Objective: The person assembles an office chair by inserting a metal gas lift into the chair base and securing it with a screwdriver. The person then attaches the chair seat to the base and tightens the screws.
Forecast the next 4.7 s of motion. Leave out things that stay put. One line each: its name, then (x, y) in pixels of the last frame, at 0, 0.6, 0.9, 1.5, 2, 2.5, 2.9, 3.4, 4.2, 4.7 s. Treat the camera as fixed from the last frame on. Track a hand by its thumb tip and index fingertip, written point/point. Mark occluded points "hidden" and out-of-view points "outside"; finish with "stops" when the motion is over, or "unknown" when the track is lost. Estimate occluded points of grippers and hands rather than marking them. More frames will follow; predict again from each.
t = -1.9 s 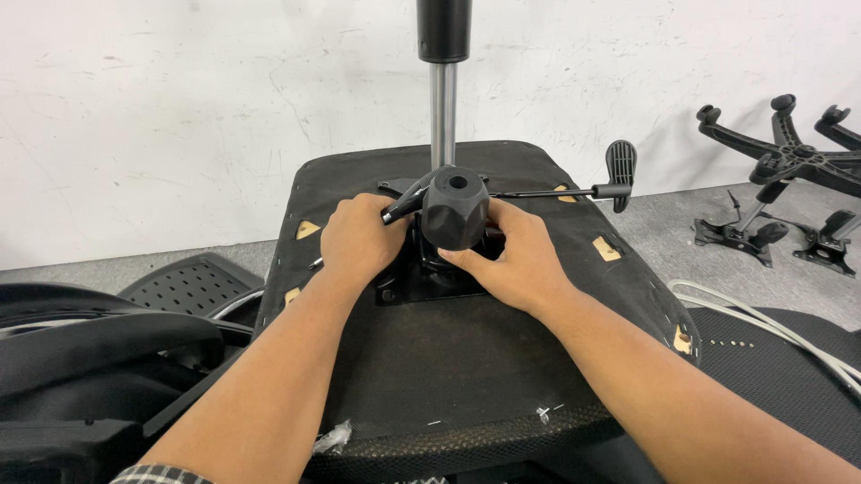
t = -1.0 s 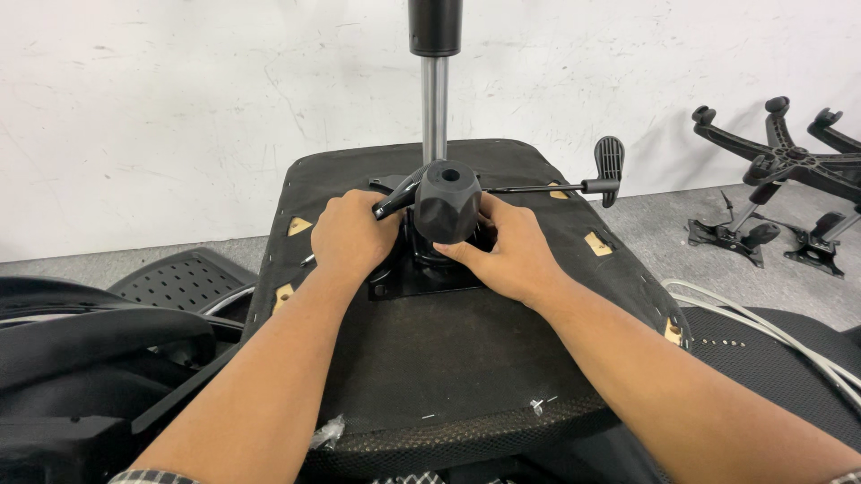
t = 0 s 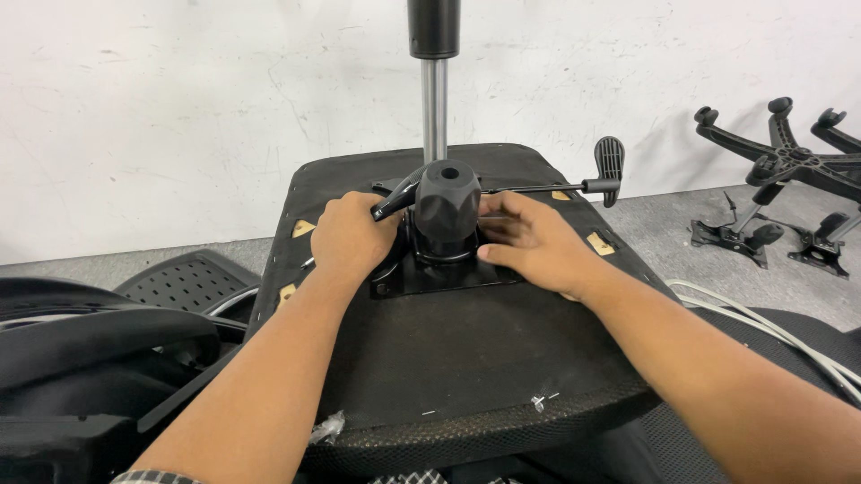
black-handled screwdriver: (385, 208) (341, 207) (322, 206) (298, 204) (303, 212) (298, 223) (303, 223) (322, 193) (397, 175) (465, 174)
seat mechanism with gas lift: (445, 208) (446, 211) (448, 209) (443, 209) (444, 218) (442, 230) (438, 226) (447, 221) stops
left hand: (399, 210)/(396, 216) (342, 224)/(329, 229) (328, 216)/(311, 221) (313, 213)/(295, 236) (320, 217)/(295, 234) (316, 223)/(291, 241) (317, 226)/(294, 242) (341, 185)/(328, 204) (397, 196)/(399, 146) (437, 192)/(424, 145)
right hand: (480, 251)/(469, 205) (569, 219)/(579, 213) (573, 221)/(592, 210) (568, 225)/(606, 238) (570, 229)/(614, 236) (571, 240)/(616, 246) (566, 241)/(597, 248) (514, 261)/(507, 247) (466, 165)/(453, 131) (515, 159)/(505, 152)

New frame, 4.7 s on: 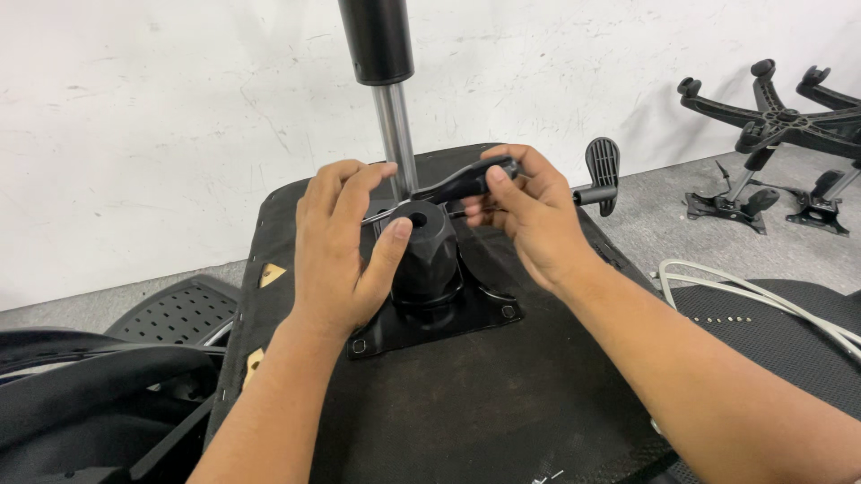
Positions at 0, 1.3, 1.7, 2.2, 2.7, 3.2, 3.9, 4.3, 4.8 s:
black-handled screwdriver: (441, 191) (538, 196) (549, 200) (542, 193) (505, 197) (482, 214) (482, 237) (493, 238) (577, 270)
left hand: (407, 222)/(388, 171) (467, 289)/(438, 226) (468, 291)/(439, 232) (467, 291)/(440, 231) (388, 214)/(423, 208) (370, 205)/(392, 202) (382, 205)/(398, 194) (427, 241)/(420, 207) (427, 239)/(420, 197)
right hand: (492, 169)/(482, 162) (598, 136)/(590, 172) (636, 142)/(608, 173) (628, 150)/(599, 174) (588, 157)/(559, 168) (514, 193)/(516, 206) (481, 256)/(480, 230) (472, 243)/(487, 235) (478, 245)/(436, 195)

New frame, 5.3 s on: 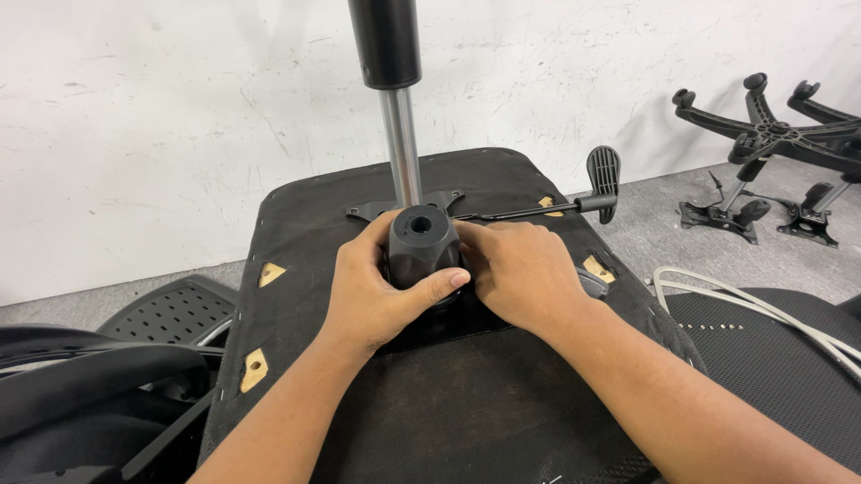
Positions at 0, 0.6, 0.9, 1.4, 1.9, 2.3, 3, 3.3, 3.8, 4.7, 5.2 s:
black-handled screwdriver: (589, 284) (622, 295) (620, 299) (506, 257) (522, 250) (522, 252) (517, 246) (509, 250) (496, 231) (497, 246) (491, 244)
right hand: (478, 258)/(450, 227) (494, 259)/(491, 249) (499, 260)/(497, 252) (517, 273)/(500, 238) (530, 264)/(516, 237) (538, 275)/(525, 241) (510, 262)/(519, 238) (510, 263)/(506, 240) (503, 267)/(495, 228) (495, 255)/(493, 232) (490, 257)/(487, 240)

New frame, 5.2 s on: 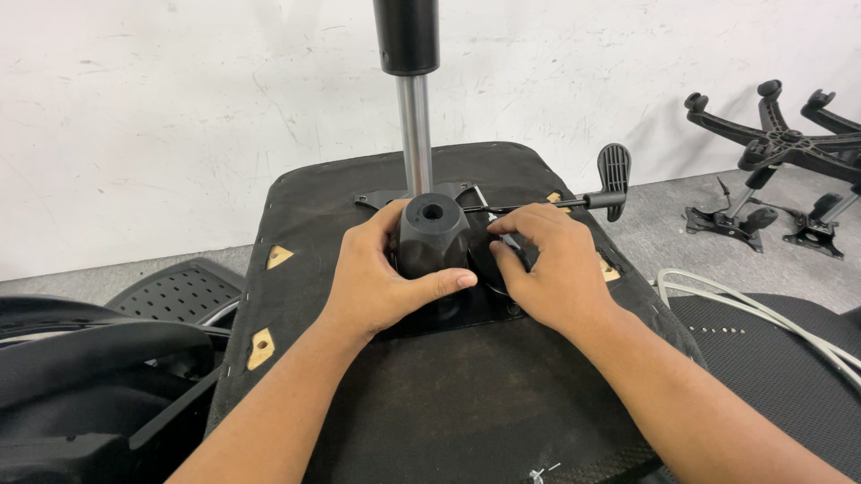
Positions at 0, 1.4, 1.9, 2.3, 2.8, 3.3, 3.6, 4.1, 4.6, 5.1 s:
black-handled screwdriver: (500, 234) hidden (479, 235) stops
seat mechanism with gas lift: (433, 239) (406, 230) stops
left hand: (471, 284)/(441, 220) (433, 269)/(411, 239) (359, 274)/(347, 270) (299, 302)/(298, 294) (250, 310)/(256, 285) (201, 366)/(207, 343) (233, 415)/(242, 391) outside/(251, 459) (266, 453)/(257, 430) (189, 332)/(205, 337)
right hand: (499, 247)/(497, 231) (381, 231)/(373, 244) (331, 289)/(327, 293) (274, 303)/(278, 308) (224, 310)/(220, 318) (209, 343)/(193, 333) (213, 349)/(199, 342) (215, 344)/(207, 340) (213, 350)/(209, 345) (221, 335)/(197, 312)

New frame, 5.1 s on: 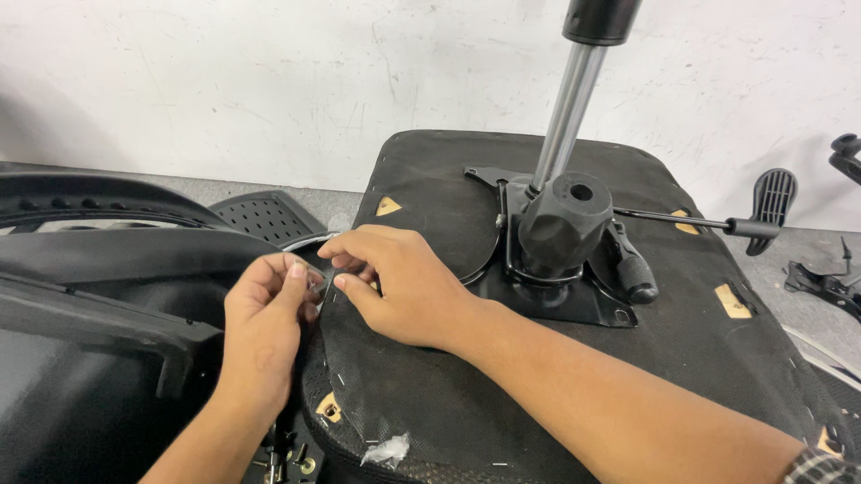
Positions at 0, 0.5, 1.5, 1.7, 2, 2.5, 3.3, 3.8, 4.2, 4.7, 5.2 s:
small metal screw: (332, 273) (412, 222) (493, 293) (524, 302) (596, 273) (683, 289) hidden hidden hidden hidden hidden
left hand: (303, 268)/(313, 276) (390, 210)/(401, 213) (467, 322)/(457, 273) (467, 321)/(461, 272) (468, 320)/(467, 277) (469, 324)/(475, 283) (491, 324)/(491, 274) (492, 325)/(502, 266) (491, 325)/(497, 274) (481, 316)/(487, 271) (485, 325)/(489, 271)
right hand: (341, 279)/(326, 251) (417, 237)/(412, 212) (505, 294)/(504, 280) (537, 294)/(538, 288) (614, 264)/(599, 256) (689, 273)/(664, 272) (614, 279)/(646, 250) (625, 287)/(647, 247) (638, 300)/(624, 285) (644, 309)/(628, 299) (637, 293)/(626, 289)

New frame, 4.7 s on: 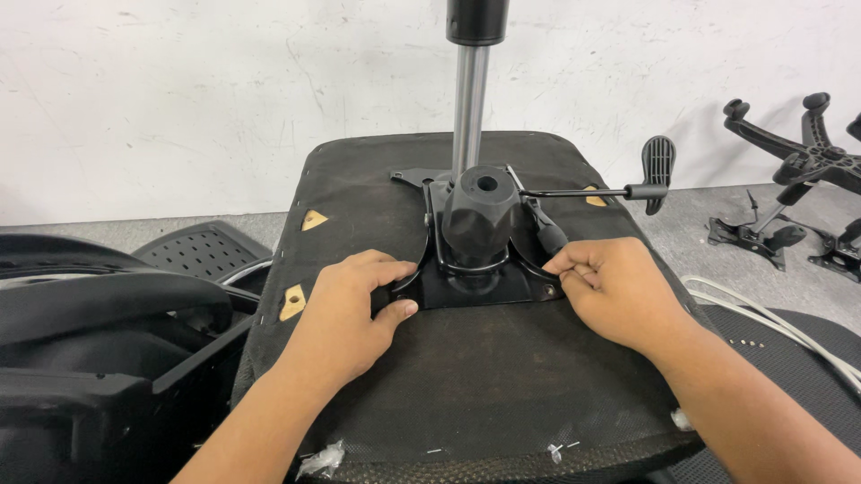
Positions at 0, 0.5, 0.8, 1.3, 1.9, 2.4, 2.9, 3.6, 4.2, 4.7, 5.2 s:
small metal screw: hidden hidden (534, 277) (437, 298) (405, 294) stops
left hand: (414, 309)/(415, 264) (418, 317)/(416, 264) (418, 318)/(414, 267) (414, 317)/(415, 267) (407, 312)/(401, 236) (399, 311)/(408, 256) (392, 310)/(400, 243) (396, 310)/(404, 265) (396, 307)/(400, 284) (403, 304)/(399, 294) (401, 305)/(396, 297)
right hand: (566, 277)/(552, 270) (557, 263)/(548, 261) (526, 291)/(511, 293) (452, 297)/(435, 285) (407, 287)/(400, 276) (400, 288)/(390, 269) (392, 293)/(403, 288) (404, 299)/(397, 289) (387, 298)/(415, 291) (400, 298)/(402, 294) (394, 296)/(404, 295)

